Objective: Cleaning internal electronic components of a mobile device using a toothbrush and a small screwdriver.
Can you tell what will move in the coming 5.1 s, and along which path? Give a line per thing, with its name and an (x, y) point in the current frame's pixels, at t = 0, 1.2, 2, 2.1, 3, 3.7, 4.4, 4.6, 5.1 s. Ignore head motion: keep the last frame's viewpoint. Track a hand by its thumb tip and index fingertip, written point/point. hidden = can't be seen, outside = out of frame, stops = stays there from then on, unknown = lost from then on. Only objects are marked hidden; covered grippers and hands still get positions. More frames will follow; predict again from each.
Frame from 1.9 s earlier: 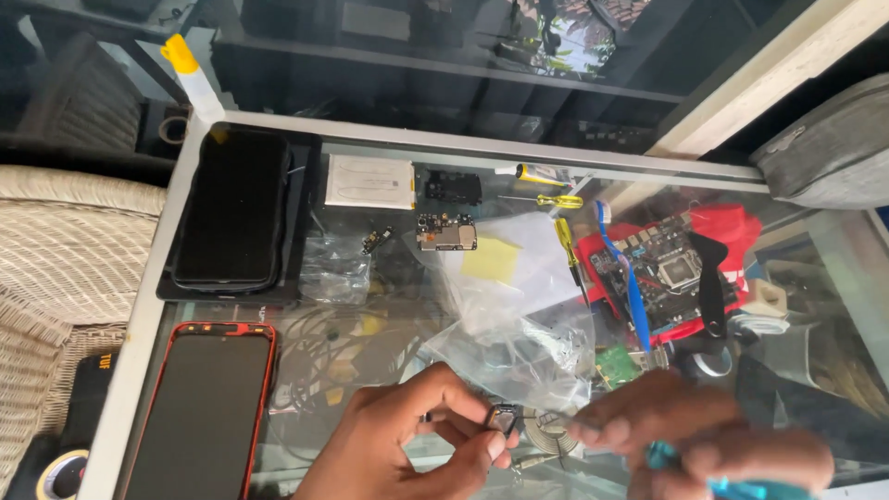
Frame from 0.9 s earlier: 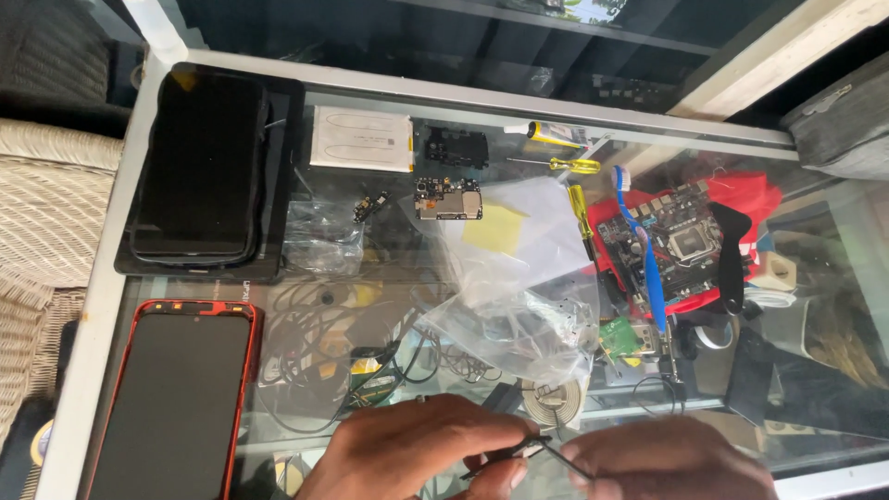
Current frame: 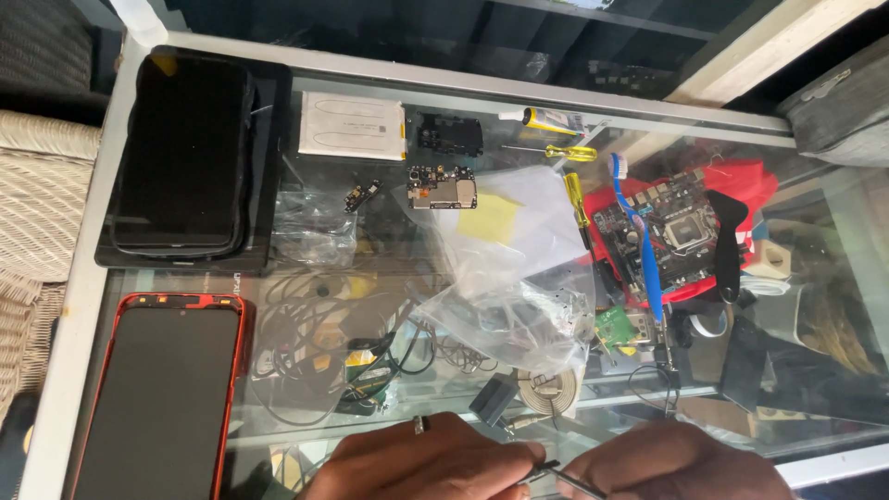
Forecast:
teal-handled screwdriver: (590, 490) (696, 464) (679, 443) (676, 441) (674, 444) (786, 412) (594, 366) (599, 358) (614, 356)
black phone speaker module: (528, 475) (502, 453) (499, 464) (497, 463) (514, 469) (487, 445) (478, 387) (489, 394) (502, 397)
left hand: (543, 482)/(548, 461) (520, 456)/(522, 426) (523, 455)/(527, 435) (523, 454)/(528, 434) (532, 463)/(535, 441) (504, 441)/(527, 412) (486, 408)/(486, 372) (503, 447)/(507, 378) (508, 456)/(524, 394)
right hand: outside (732, 479)/(735, 456) (739, 450)/(713, 424) (730, 445)/(710, 420) (725, 446)/(715, 439) (755, 417)/(729, 397) (538, 378)/(538, 385) (547, 373)/(556, 381) (560, 368)/(558, 392)

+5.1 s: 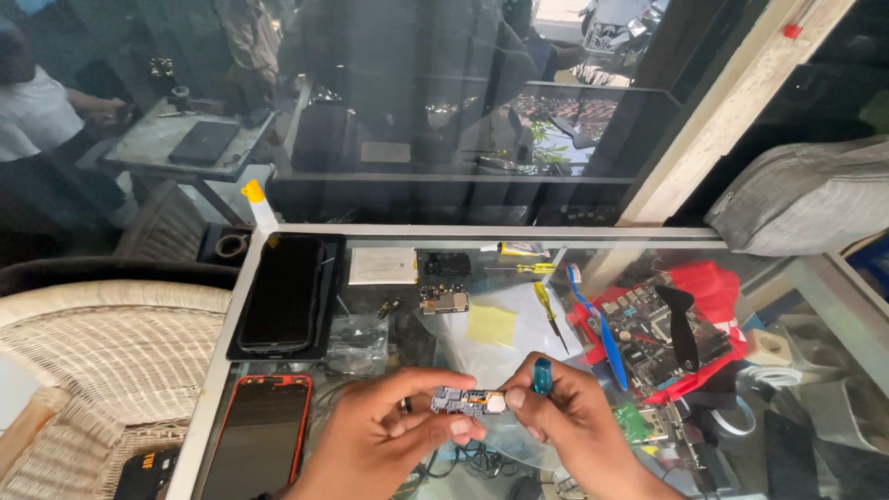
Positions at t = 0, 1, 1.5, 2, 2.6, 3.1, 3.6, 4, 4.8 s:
teal-handled screwdriver: (542, 379) (635, 249) (613, 287) hidden hidden hidden hidden hidden hidden
black phone speaker module: (468, 401) (453, 360) (438, 353) (421, 329) (356, 336) (257, 400) (244, 416) (333, 358) hidden
blue toothbrush: (603, 328) (603, 328) (603, 328) (603, 328) (603, 328) (603, 328) (603, 328) (603, 328) (597, 310)
left hand: (465, 421)/(474, 389) (451, 364)/(446, 360) (438, 351)/(415, 350) (429, 354)/(415, 321) (368, 351)/(346, 327) (277, 415)/(263, 400) (247, 433)/(255, 407) (336, 369)/(344, 355) (381, 299)/(387, 293)
right hand: (508, 389)/(512, 409) (649, 260)/(625, 256) (617, 293)/(618, 288) (613, 294)/(617, 285) (584, 308)/(589, 304) (598, 313)/(590, 302) (596, 312)/(589, 306) (599, 306)/(591, 294) (596, 300)/(591, 288)

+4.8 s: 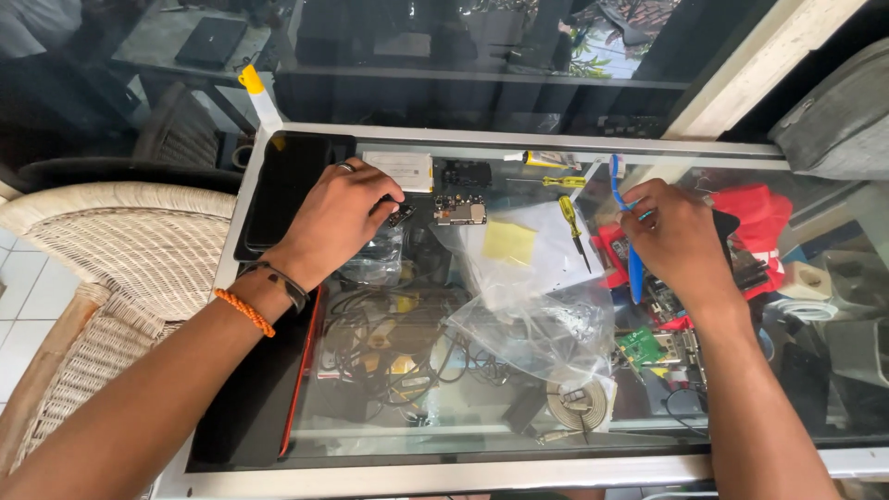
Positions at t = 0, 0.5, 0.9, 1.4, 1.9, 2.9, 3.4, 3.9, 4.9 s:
blue toothbrush: (629, 229) (633, 211) (571, 231) (560, 281) (580, 299) (584, 289) (559, 283) (530, 327) (529, 305)
small narrow phone circuit board: (400, 215) (425, 240) (455, 269) (496, 311) (509, 350) (490, 319) (477, 300) stops
left hand: (392, 208)/(399, 201) (398, 221)/(393, 228) (462, 282)/(460, 258) (492, 320)/(492, 301) (503, 380)/(516, 286) (493, 347)/(498, 274) (484, 337)/(485, 258) stops
right hand: (630, 218)/(626, 204) (637, 205)/(633, 187) (556, 258)/(540, 259) (514, 304)/(519, 301) (531, 325)/(525, 318) (570, 280)/(539, 291) (550, 288)/(534, 273) (521, 318)/(508, 322) (521, 302)/(509, 295)

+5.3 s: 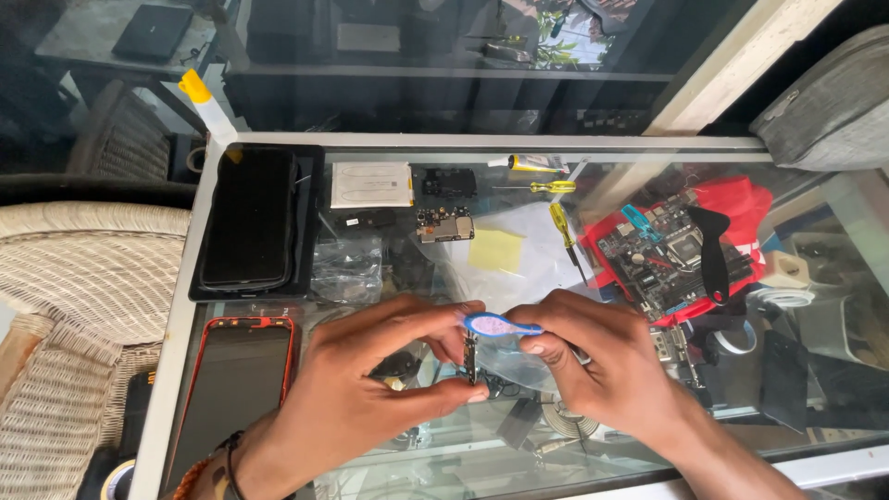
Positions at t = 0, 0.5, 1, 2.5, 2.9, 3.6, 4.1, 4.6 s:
blue toothbrush: (531, 331) (534, 333) (532, 385) (534, 381) (546, 341) (534, 367) (534, 361) (541, 343)
left hand: (483, 392)/(476, 305) (485, 399)/(479, 316) (479, 391)/(477, 314) (474, 397)/(479, 316) (479, 406)/(483, 316) (482, 412)/(488, 322) (483, 415)/(486, 323) (481, 403)/(483, 316)
right hand: (531, 341)/(515, 322) (532, 342)/(517, 325) (536, 367)/(512, 381) (530, 370)/(517, 375) (537, 348)/(524, 340) (531, 355)/(518, 362) (539, 352)/(520, 360) (535, 344)/(522, 336)

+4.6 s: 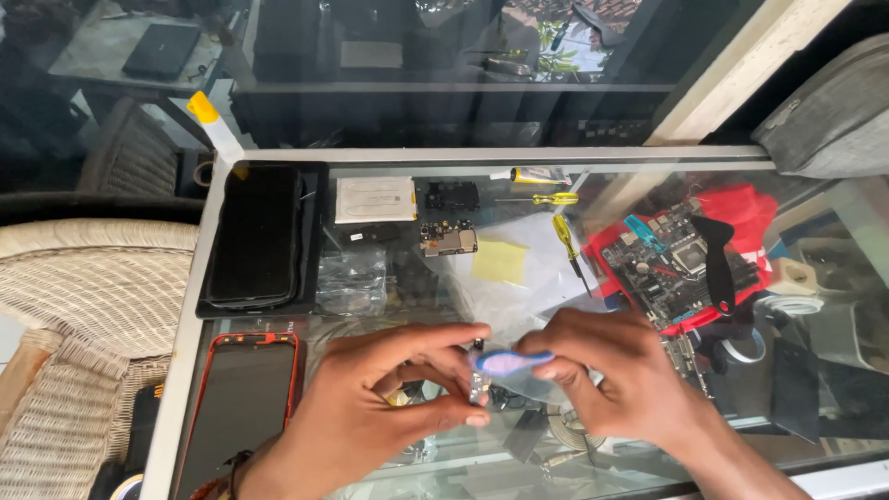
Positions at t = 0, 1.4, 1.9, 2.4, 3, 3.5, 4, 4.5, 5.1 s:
blue toothbrush: (543, 358) (537, 339) (539, 343) (515, 357) (510, 392) (518, 358) (515, 392) (519, 360) (514, 353)
small narrow phone circuit board: (478, 375) (501, 395) (481, 375) (465, 358) (456, 357) (457, 358) (462, 362) stops
left hand: (484, 420)/(484, 332) (502, 439)/(515, 350) (491, 419)/(484, 324) (476, 394)/(464, 308) (458, 395)/(455, 312) (463, 400)/(457, 308) (473, 402)/(467, 317) (477, 409)/(472, 317) (479, 410)/(470, 322)
right hand: (537, 359)/(524, 351) (504, 402)/(499, 397) (536, 368)/(493, 380) (528, 373)/(491, 348) (526, 400)/(493, 385) (525, 373)/(494, 350) (521, 405)/(491, 382) (526, 379)/(495, 362) (520, 370)/(494, 360)

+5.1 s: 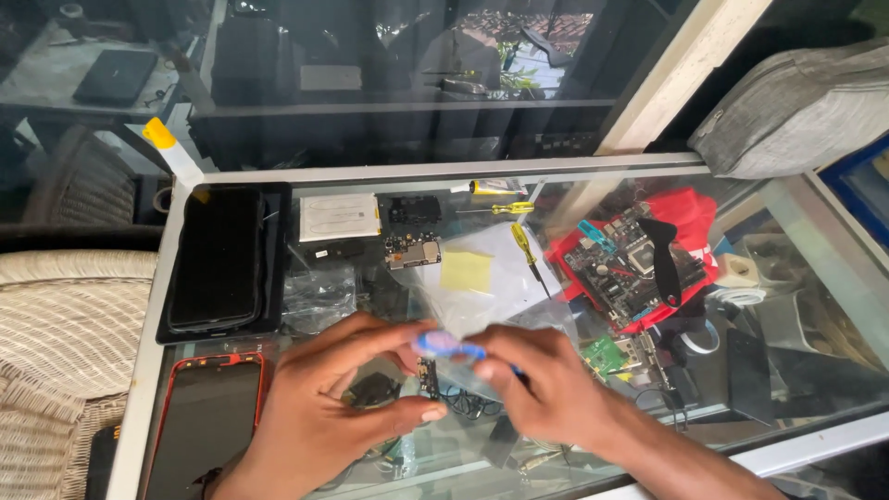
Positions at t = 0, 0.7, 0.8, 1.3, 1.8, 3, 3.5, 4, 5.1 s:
blue toothbrush: (475, 353) (476, 372) (477, 354) (482, 353) (481, 405) (486, 389) (521, 330) (484, 364) (503, 298)
small narrow phone circuit board: (428, 368) (427, 371) (425, 368) (428, 379) (431, 378) (433, 382) (425, 369) (385, 309) (404, 325)
left hand: (443, 408)/(430, 325) (442, 413)/(425, 321) (438, 408)/(427, 319) (445, 422)/(430, 332) (434, 404)/(433, 333) (445, 424)/(435, 334) (439, 407)/(428, 323) (402, 345)/(381, 271) (418, 368)/(402, 289)
right hand: (479, 367)/(458, 362) (479, 387)/(449, 371) (479, 372)/(457, 357) (488, 368)/(464, 348) (484, 413)/(463, 403) (490, 383)/(471, 390) (514, 344)/(486, 319) (495, 424)/(525, 399) (503, 327)/(499, 326)

